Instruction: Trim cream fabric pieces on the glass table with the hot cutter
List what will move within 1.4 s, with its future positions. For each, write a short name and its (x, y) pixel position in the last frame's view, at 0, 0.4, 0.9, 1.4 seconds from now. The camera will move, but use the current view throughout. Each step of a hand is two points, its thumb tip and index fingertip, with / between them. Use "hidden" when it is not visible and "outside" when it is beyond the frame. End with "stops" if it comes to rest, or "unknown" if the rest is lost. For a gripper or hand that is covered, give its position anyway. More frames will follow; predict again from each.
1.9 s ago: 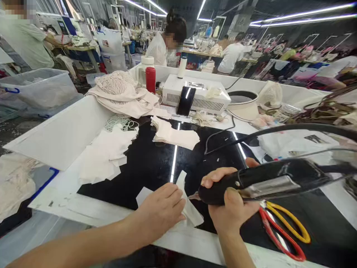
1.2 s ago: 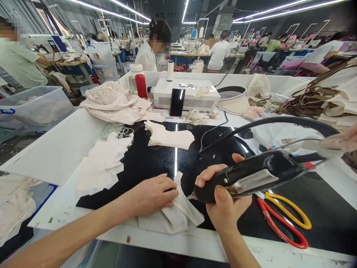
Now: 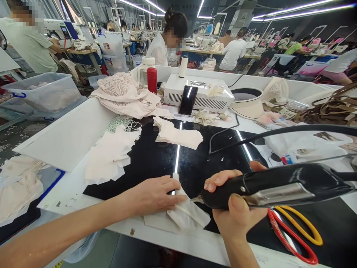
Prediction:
black handheld hot cutter: (273, 187) (266, 181) (250, 171) (238, 163)
left hand: (174, 204)/(184, 199) (175, 209)/(184, 201) (177, 212)/(184, 203) (177, 212)/(185, 202)
right hand: (229, 189)/(251, 164) (227, 184)/(248, 158) (214, 173)/(234, 152) (206, 166)/(226, 146)

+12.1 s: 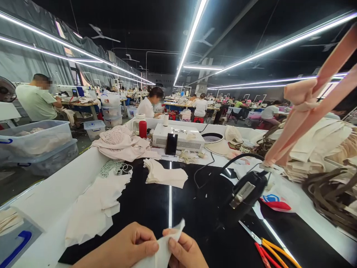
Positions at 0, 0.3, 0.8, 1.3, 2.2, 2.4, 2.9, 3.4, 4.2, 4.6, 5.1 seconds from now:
black handheld hot cutter: (245, 192) (245, 192) (245, 192) (245, 192) (218, 189) (215, 188) (215, 188) (213, 187) (213, 187) (215, 186) (213, 189)
cream fabric piece: (162, 249) (161, 213) (162, 245) (156, 258) (158, 267) (158, 267) (157, 267) (156, 266) (155, 262) (155, 264) (154, 267)
left hand: (161, 246)/(147, 259) (137, 208)/(137, 218) (159, 241)/(160, 249) (174, 252)/(182, 261) (191, 260)/(193, 259) (192, 260)/(193, 259) (190, 258)/(191, 258) (190, 258)/(193, 257) (190, 251)/(190, 256) (191, 256)/(192, 255) (188, 258)/(192, 256)
right hand: (171, 235)/(161, 235) (183, 212)/(178, 214) outside (251, 244)/(252, 225) (210, 198)/(213, 177) (208, 198)/(211, 178) (210, 198)/(210, 178) (208, 196)/(208, 178) (210, 197)/(208, 178) (210, 197)/(209, 178) (206, 200)/(207, 182)

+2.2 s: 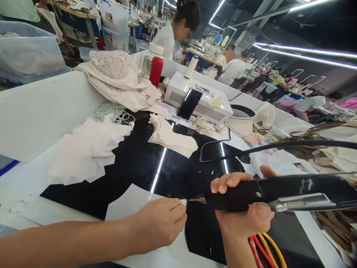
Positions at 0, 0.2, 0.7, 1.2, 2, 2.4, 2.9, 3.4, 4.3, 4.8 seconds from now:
black handheld hot cutter: (282, 194) (275, 191) (277, 191) (271, 188) (274, 188) (278, 189) (273, 191) stops
right hand: (258, 200)/(264, 167) (254, 199)/(258, 168) (257, 200)/(257, 168) (252, 196)/(252, 165) (258, 200)/(253, 165) (258, 199)/(255, 166) (250, 203)/(247, 170) (251, 205)/(245, 171) (245, 199)/(244, 172) (242, 198)/(243, 171)

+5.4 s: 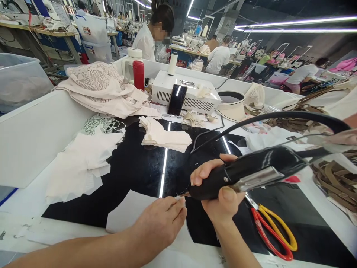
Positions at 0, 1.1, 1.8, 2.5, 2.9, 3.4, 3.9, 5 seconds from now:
black handheld hot cutter: (248, 173) (312, 221) (287, 208) (289, 209) (284, 206) (300, 221) (298, 220) (277, 200)
cream fabric piece: (144, 217) (145, 203) (145, 203) (142, 201) (143, 201) (143, 201) (143, 202) (142, 199)
left hand: (181, 214)/(185, 208) (191, 235)/(193, 220) (190, 227)/(191, 218) (175, 206)/(183, 207) (180, 212)/(187, 214) (181, 213)/(187, 214) (181, 213)/(188, 213) (176, 211)/(182, 214)
right hand: (222, 186)/(223, 158) (268, 227)/(270, 191) (248, 209)/(257, 184) (246, 211)/(259, 186) (242, 205)/(257, 187) (254, 222)/(265, 193) (254, 220)/(265, 193) (241, 203)/(249, 179)

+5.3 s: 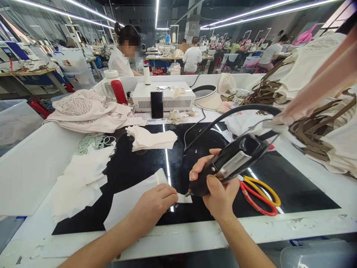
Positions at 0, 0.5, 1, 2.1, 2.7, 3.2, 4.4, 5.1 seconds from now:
black handheld hot cutter: (230, 163) (221, 170) (236, 170) (227, 157) (226, 159) (216, 158) (212, 163) (224, 166)
cream fabric piece: (141, 199) (141, 199) (141, 199) (160, 207) (160, 212) stops
left hand: (171, 201)/(178, 203) (175, 201)/(180, 201) (172, 200)/(179, 202) (163, 205)/(168, 208) (176, 208)/(183, 195) (173, 205)/(182, 192) (171, 205)/(182, 189) (166, 197)/(166, 194)
right hand: (205, 173)/(211, 154) (197, 183)/(203, 160) (209, 182)/(215, 160) (205, 168)/(212, 158) (204, 168)/(210, 158) (196, 169)/(201, 163) (194, 173)/(195, 165) (200, 180)/(204, 167)

